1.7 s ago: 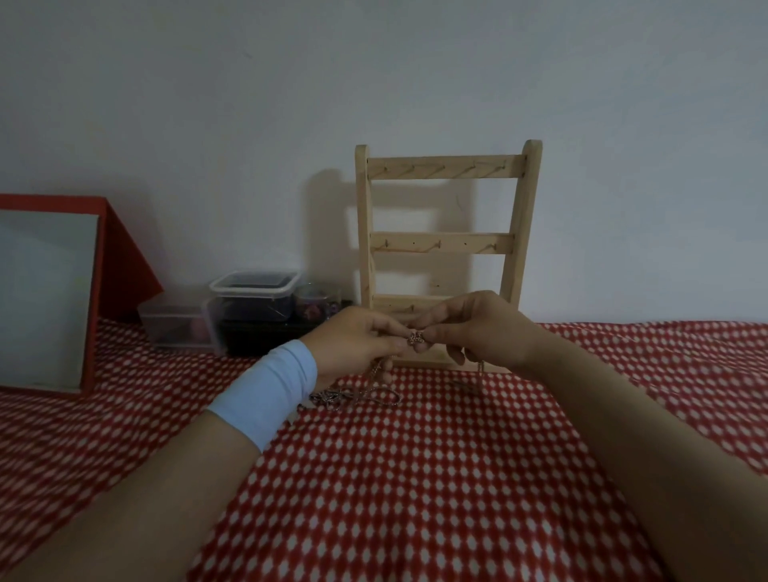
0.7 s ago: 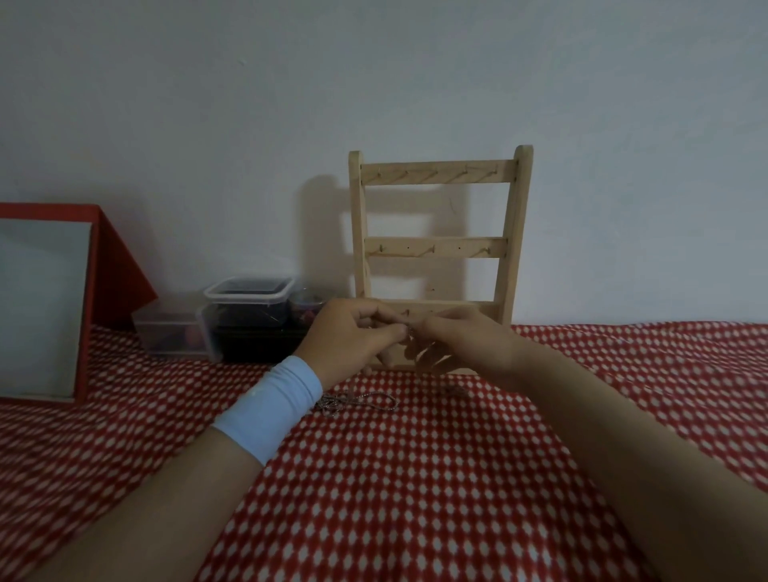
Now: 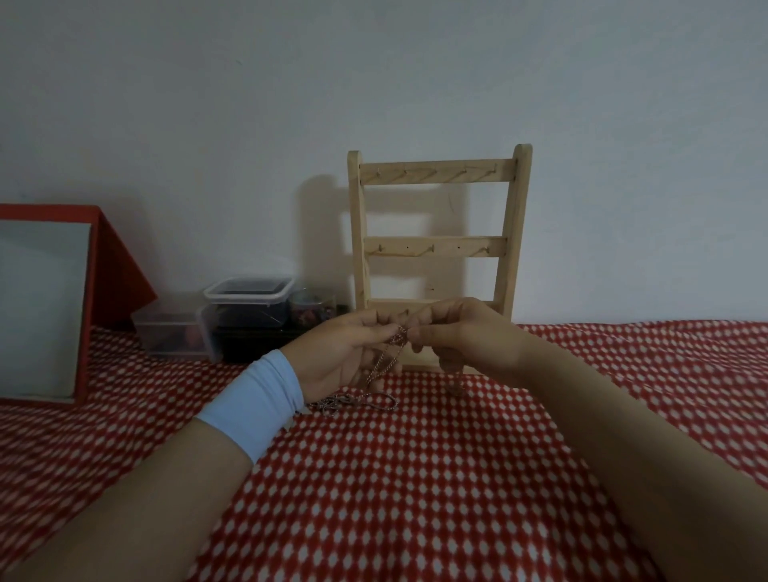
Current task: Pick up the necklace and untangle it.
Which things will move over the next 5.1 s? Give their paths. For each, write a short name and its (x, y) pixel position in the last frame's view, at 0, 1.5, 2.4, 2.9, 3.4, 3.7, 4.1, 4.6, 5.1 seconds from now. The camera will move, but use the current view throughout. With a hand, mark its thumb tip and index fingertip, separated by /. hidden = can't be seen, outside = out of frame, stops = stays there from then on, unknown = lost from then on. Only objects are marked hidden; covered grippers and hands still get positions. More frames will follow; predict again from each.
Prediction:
rose-gold chain necklace: (408, 336) (423, 349) (409, 368) (417, 358) (413, 326) (418, 314) (433, 321) (442, 366) (446, 410)
thin gold chain necklace: (384, 360) (382, 359) (387, 363) (394, 360) (360, 345) (361, 334) (348, 324) (358, 370) (382, 412)
left hand: (400, 328)/(412, 330) (407, 336)/(403, 355) (398, 342)/(412, 355) (388, 349)/(394, 366) (350, 311)/(331, 330) (345, 310)/(328, 329) (340, 307)/(348, 313) (352, 402)/(350, 394) (368, 407)/(351, 424)
right hand: (411, 336)/(406, 343) (418, 304)/(398, 328) (403, 342)/(401, 346) (426, 306)/(417, 325) (430, 305)/(474, 311) (505, 258)/(486, 292) (488, 253)/(503, 284) (486, 345)/(474, 348) (472, 396)/(477, 401)

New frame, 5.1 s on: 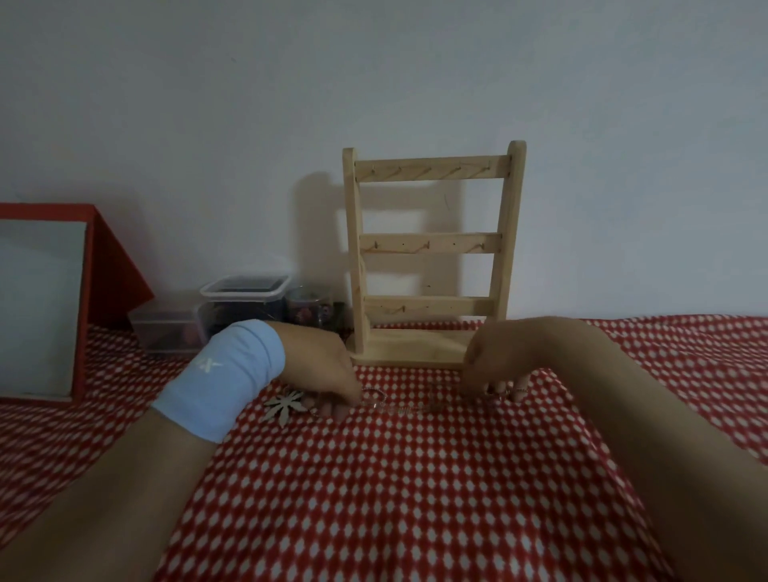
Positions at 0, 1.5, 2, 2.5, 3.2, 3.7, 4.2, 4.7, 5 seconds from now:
rose-gold chain necklace: (442, 406) (428, 370) (428, 355) (423, 345) (408, 367) (406, 366) (401, 362) stops
thin gold chain necklace: (378, 408) (397, 333) (383, 326) (400, 351) (387, 348) (394, 363) (394, 370) (395, 362) (393, 361)
left hand: (364, 402)/(347, 419) (392, 328)/(400, 326) (395, 323)/(398, 319) (400, 309)/(399, 318) (395, 301)/(409, 326) (406, 319)/(397, 311) (408, 324)/(411, 303) (395, 304)/(405, 301) (398, 319)/(406, 320)
right hand: (468, 391)/(473, 396) (416, 339)/(408, 346) (407, 329)/(400, 335) (410, 314)/(405, 328) (407, 309)/(400, 333) (407, 307)/(399, 322) (410, 306)/(398, 323) (408, 315)/(406, 312) (409, 310)/(408, 317)

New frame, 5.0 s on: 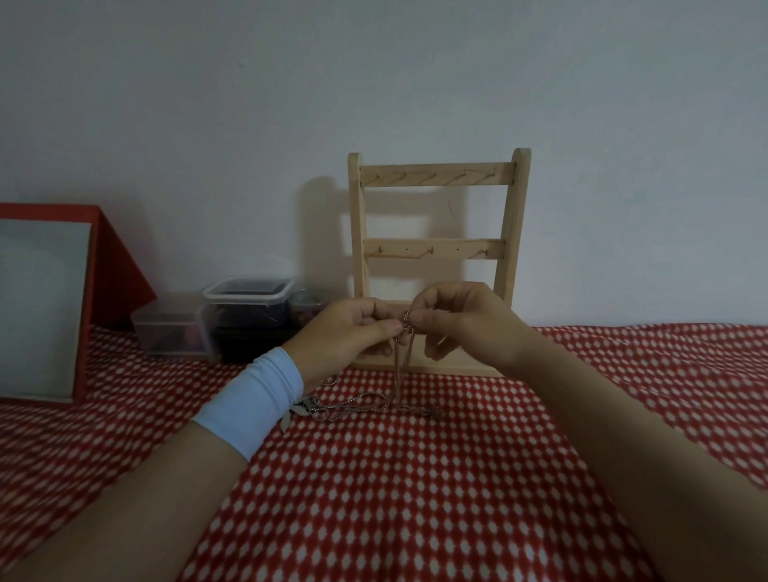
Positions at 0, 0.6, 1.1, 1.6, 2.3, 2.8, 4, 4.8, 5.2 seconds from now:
rose-gold chain necklace: (404, 362) (399, 367) (401, 366) (396, 359) (403, 360) (401, 365) (447, 305) (462, 401) (470, 407)
thin gold chain necklace: (396, 366) (387, 363) (392, 357) (391, 336) (395, 360) (395, 365) (341, 334) (341, 346) (341, 424)
left hand: (401, 324)/(409, 325) (391, 312)/(401, 330) (398, 308)/(408, 320) (392, 305)/(406, 316) (395, 304)/(410, 317) (397, 312)/(405, 326) (293, 297)/(292, 298) (292, 270)/(307, 284) (342, 430)/(325, 426)
right hand: (412, 315)/(411, 322) (407, 308)/(408, 324) (406, 314)/(406, 323) (417, 297)/(411, 315) (406, 307)/(408, 324) (401, 326)/(401, 324) (491, 260)/(498, 272) (430, 407)/(461, 398) (459, 410)/(477, 401)

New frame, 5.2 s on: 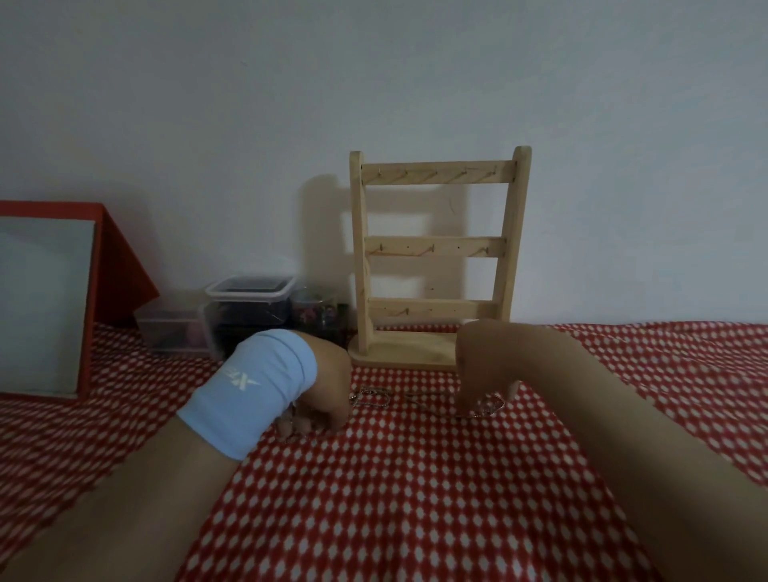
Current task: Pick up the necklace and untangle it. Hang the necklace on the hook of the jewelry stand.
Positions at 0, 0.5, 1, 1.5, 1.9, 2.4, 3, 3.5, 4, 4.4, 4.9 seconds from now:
rose-gold chain necklace: (470, 403) (470, 401) (446, 313) (455, 307) (494, 239) (512, 246) (500, 280) (479, 285) stops
thin gold chain necklace: (342, 420) (330, 434) (330, 434) (330, 434) (330, 434) (330, 434) (330, 434) (330, 434) (326, 433) (356, 384) (380, 291)
left hand: (343, 426)/(327, 422) (413, 365)/(412, 331) (418, 333)/(435, 346) (421, 303)/(416, 329) (446, 241)/(447, 261) (445, 253)/(433, 291) (442, 319)/(442, 332) (368, 384)/(357, 382) (354, 417)/(337, 400) (378, 357)/(377, 361) (335, 252)/(344, 248)
right hand: (459, 407)/(477, 397) (404, 369)/(418, 386) (444, 270)/(438, 281) (445, 306)/(457, 329) (519, 233)/(507, 260) (498, 269)/(512, 295) (453, 313)/(484, 347) (375, 402)/(364, 391) (397, 379)/(401, 383) (385, 353)/(370, 329) (411, 315)/(399, 341)

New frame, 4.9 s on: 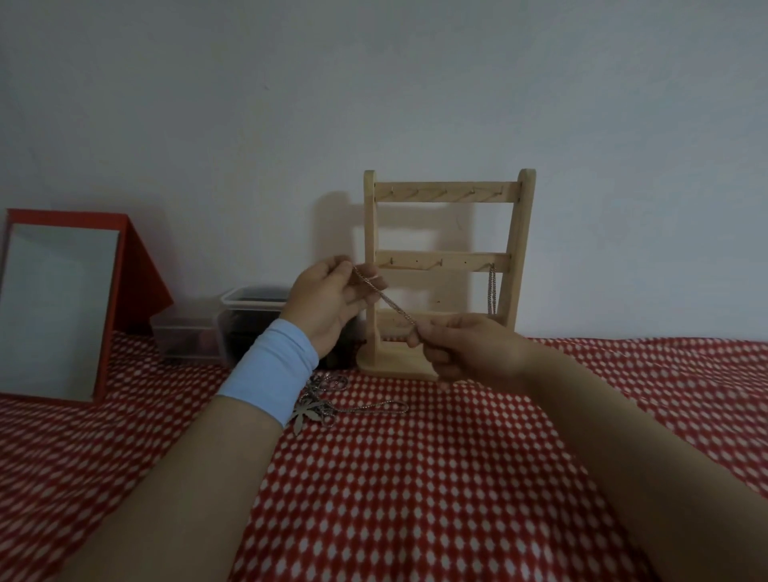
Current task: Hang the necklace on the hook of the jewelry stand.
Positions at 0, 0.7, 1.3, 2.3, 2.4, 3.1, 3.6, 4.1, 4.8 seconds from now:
thin gold chain necklace: (391, 302) (413, 322) (412, 242) (415, 268) stops
tangled silver chains with leaf pendant: (322, 406) (322, 406) (322, 406) (322, 406) (322, 406) (347, 412) (369, 350) (378, 371) (364, 374)
left hand: (349, 265)/(358, 261) (404, 317)/(406, 345) (377, 237)/(371, 271) (347, 343)/(350, 353) (345, 365)/(344, 361) (335, 430)/(318, 412) (344, 319)/(343, 318) (348, 337)/(361, 333) (320, 339)/(331, 342)
right hand: (420, 326)/(408, 351) (434, 311)/(436, 333) (454, 235)/(465, 265) (375, 339)/(377, 352) (350, 382)/(346, 386) (400, 404)/(409, 394) (363, 341)/(364, 365) (387, 354)/(380, 354) (419, 293)/(420, 309)

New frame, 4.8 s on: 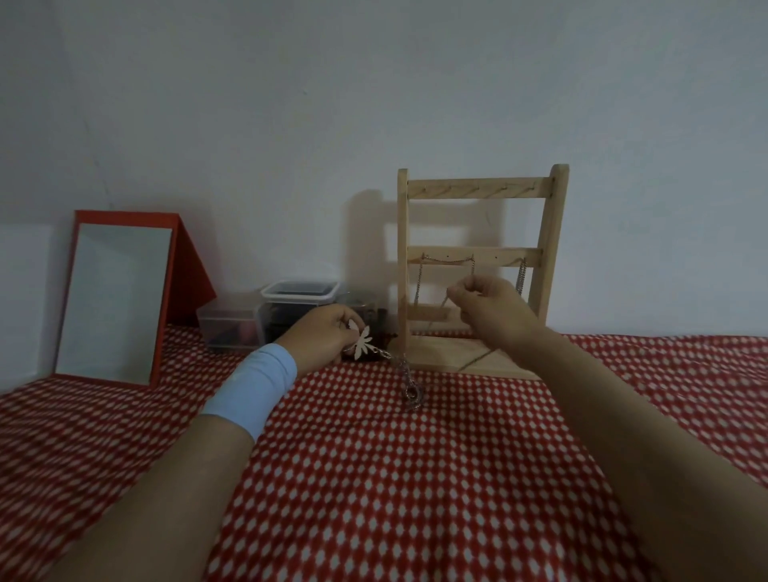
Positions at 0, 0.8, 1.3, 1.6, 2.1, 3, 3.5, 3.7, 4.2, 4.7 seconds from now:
tangled silver chains with leaf pendant: (398, 364) (402, 381) (416, 369) (413, 361) (407, 359) (400, 351) (397, 345) stops
left hand: (356, 330)/(366, 333) (398, 394)/(393, 403) (397, 354)/(403, 356) (393, 340)/(398, 346) (401, 342)/(401, 348) (397, 329)/(402, 346) (391, 315)/(402, 333) (389, 314)/(403, 329) (393, 321)/(402, 339) (390, 339)/(394, 343)
right hand: (451, 286)/(453, 302) (400, 399)/(401, 392) (433, 357)/(421, 347) (419, 347)/(405, 355) (413, 340)/(415, 331) (423, 332)/(417, 333) (410, 376)/(407, 368) (402, 358)/(409, 343) (412, 338)/(402, 323) (427, 307)/(422, 299)

